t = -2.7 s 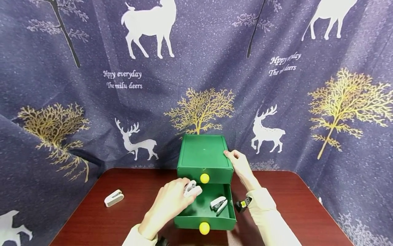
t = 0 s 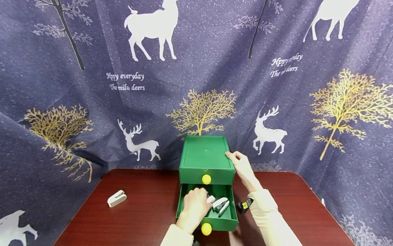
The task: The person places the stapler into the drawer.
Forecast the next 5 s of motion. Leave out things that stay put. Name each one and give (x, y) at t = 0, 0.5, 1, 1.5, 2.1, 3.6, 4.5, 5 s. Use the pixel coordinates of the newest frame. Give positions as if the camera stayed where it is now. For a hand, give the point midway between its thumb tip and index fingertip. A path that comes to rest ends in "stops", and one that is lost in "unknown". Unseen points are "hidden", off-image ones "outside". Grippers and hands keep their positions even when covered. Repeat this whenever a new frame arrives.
left hand: (207, 204) (207, 201) (206, 198) (187, 189) (159, 190) (122, 195) (117, 202) (118, 202)

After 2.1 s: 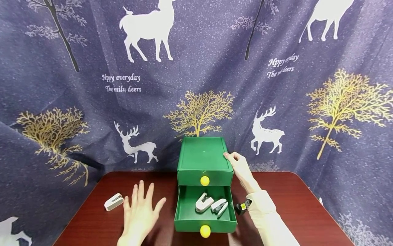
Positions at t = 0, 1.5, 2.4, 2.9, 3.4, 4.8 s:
small white stapler: (114, 202) (119, 198) (118, 199) (119, 199) (125, 197) (156, 187)
left hand: (157, 192) (119, 198) (114, 205) (115, 205) (122, 202) (156, 189)

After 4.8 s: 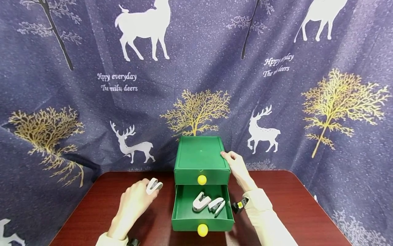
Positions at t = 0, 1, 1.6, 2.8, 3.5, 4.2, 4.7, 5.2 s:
small white stapler: (153, 187) (178, 194) (186, 196) (190, 194) (190, 197) (190, 197) stops
left hand: (153, 189) (176, 197) (184, 200) (186, 199) (187, 203) stops

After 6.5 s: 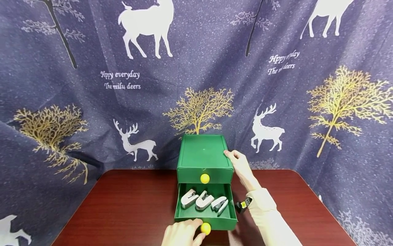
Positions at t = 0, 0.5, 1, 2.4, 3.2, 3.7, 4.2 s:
green drawer with yellow knob: (206, 213) (206, 213) (206, 210) (205, 194) (205, 189) stops
left hand: (203, 232) (207, 232) (207, 228) (205, 202) (204, 195) stops

